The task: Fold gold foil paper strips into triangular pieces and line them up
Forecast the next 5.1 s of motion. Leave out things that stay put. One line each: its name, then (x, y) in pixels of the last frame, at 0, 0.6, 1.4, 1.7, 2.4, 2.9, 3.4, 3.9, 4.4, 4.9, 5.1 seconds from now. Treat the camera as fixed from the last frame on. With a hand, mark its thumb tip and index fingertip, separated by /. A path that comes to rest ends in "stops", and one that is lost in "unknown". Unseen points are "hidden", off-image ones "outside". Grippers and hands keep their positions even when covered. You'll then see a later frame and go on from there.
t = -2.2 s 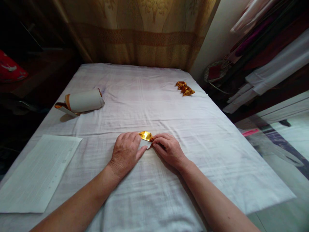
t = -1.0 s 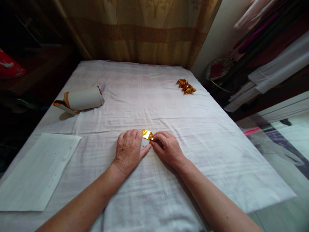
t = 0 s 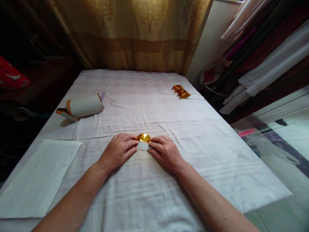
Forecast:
left hand: (136, 148)/(139, 143) (138, 147)/(140, 143) (140, 143)/(138, 142) (138, 143)/(138, 142) (138, 142)/(139, 139) (141, 145)/(145, 142) (137, 149)/(144, 142) (152, 152)/(155, 141) (145, 154)/(149, 141) (137, 147)/(141, 141) (139, 144)/(140, 143)
right hand: (149, 148)/(147, 146) (149, 147)/(147, 146) (149, 146)/(147, 146) (152, 143)/(151, 145) (154, 140)/(153, 140) (155, 139)/(152, 139) (148, 152)/(146, 137) (151, 152)/(151, 136) stops

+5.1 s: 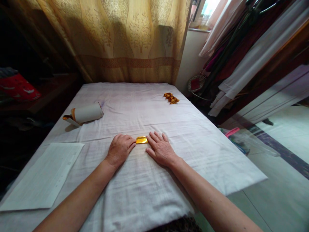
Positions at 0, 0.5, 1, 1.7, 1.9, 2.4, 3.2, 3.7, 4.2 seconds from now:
left hand: (135, 143)/(136, 142) (133, 142)/(135, 141) (132, 143)/(133, 140) (138, 143)/(133, 144) (135, 143)/(132, 144) (132, 142)/(132, 140) (133, 143)/(131, 143) (132, 140)/(131, 141) (132, 142)/(130, 144)
right hand: (146, 149)/(146, 137) (147, 142)/(144, 142) (146, 140)/(146, 140) (146, 140)/(145, 140) stops

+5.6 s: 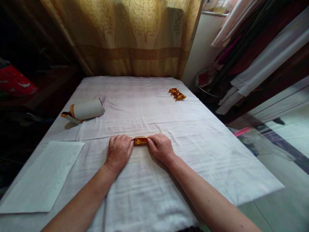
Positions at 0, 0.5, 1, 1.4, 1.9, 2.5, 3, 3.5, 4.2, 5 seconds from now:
small folded gold foil piece: (141, 141) (142, 141) (141, 142) (140, 142) (139, 142) (139, 141) (147, 132) (181, 105) (182, 101) (183, 101)
left hand: (132, 141)/(131, 143) (134, 142)/(133, 144) (134, 142)/(133, 142) (133, 142)/(133, 143) (132, 140)/(133, 142) (132, 139)/(132, 140) (131, 138)/(129, 136) (122, 133)/(123, 133) stops
right hand: (148, 140)/(147, 142) (149, 138)/(147, 140) (148, 139)/(147, 142) (147, 140)/(146, 145) (146, 141)/(145, 145) (147, 141)/(146, 140) (157, 131)/(154, 132) (188, 107)/(187, 106) (188, 103)/(189, 101) (179, 111)/(177, 108)

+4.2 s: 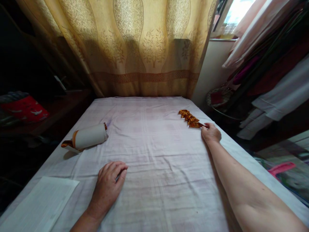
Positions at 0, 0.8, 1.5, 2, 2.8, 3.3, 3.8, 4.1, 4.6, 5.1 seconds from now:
white-backed gold foil sheet: hidden hidden (87, 137) (88, 138) (145, 171) (144, 175) (144, 174) (147, 178) stops
left hand: (125, 171)/(127, 168) (124, 170)/(127, 169) (95, 140)/(88, 129) (91, 140)/(92, 132) (144, 190)/(146, 172) (147, 197)/(146, 176) (144, 190)/(144, 182) (147, 203)/(145, 185) (138, 180)/(140, 165) (140, 181)/(142, 173)
right hand: (203, 127)/(204, 124) (192, 139)/(190, 134) (177, 151)/(172, 151) (177, 151)/(172, 151) (177, 153)/(172, 150) (157, 186)/(152, 177) (156, 188)/(150, 180) (158, 186)/(155, 190) (158, 173)/(156, 171) (157, 174)/(157, 172)

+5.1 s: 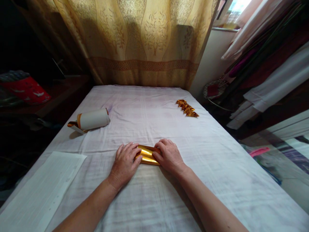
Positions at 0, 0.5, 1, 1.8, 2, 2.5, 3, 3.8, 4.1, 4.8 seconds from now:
white-backed gold foil sheet: (148, 155) (146, 156) (145, 156) (144, 159) (145, 160) (145, 160) (144, 160) (144, 159) (145, 159) (142, 159)
left hand: (140, 156)/(141, 151) (139, 154)/(137, 142) (135, 151)/(134, 144) (135, 151)/(135, 151) (135, 151)/(135, 152) (134, 151)/(135, 151) (135, 152)/(136, 151) (139, 157)/(137, 153) (139, 158)/(137, 154) (140, 164)/(138, 154)
right hand: (154, 152)/(155, 150) (153, 153)/(153, 153) (153, 153)/(152, 147) (155, 152)/(154, 154) (155, 152)/(154, 154) (155, 152)/(153, 153) (153, 152)/(152, 153) (153, 152)/(152, 154) (153, 149)/(150, 150) (144, 163)/(146, 164)

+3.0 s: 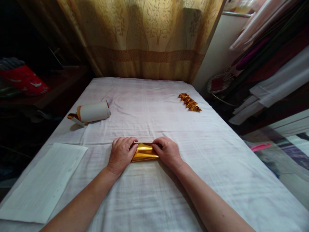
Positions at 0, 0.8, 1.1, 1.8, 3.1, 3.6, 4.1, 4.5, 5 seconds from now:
left hand: (136, 144)/(137, 143) (140, 150)/(138, 146) (140, 150)/(138, 146) (141, 156)/(139, 147) (137, 158)/(139, 146) (133, 158)/(138, 146) (133, 157)/(137, 144) (132, 158)/(137, 145) (133, 160)/(139, 147)
right hand: (154, 145)/(153, 146) (155, 145)/(153, 147) (154, 142)/(151, 143) (145, 156)/(147, 157) (156, 157)/(154, 155) (158, 155)/(155, 155) (138, 156)/(138, 143) (143, 156)/(144, 142) (153, 155)/(152, 141)

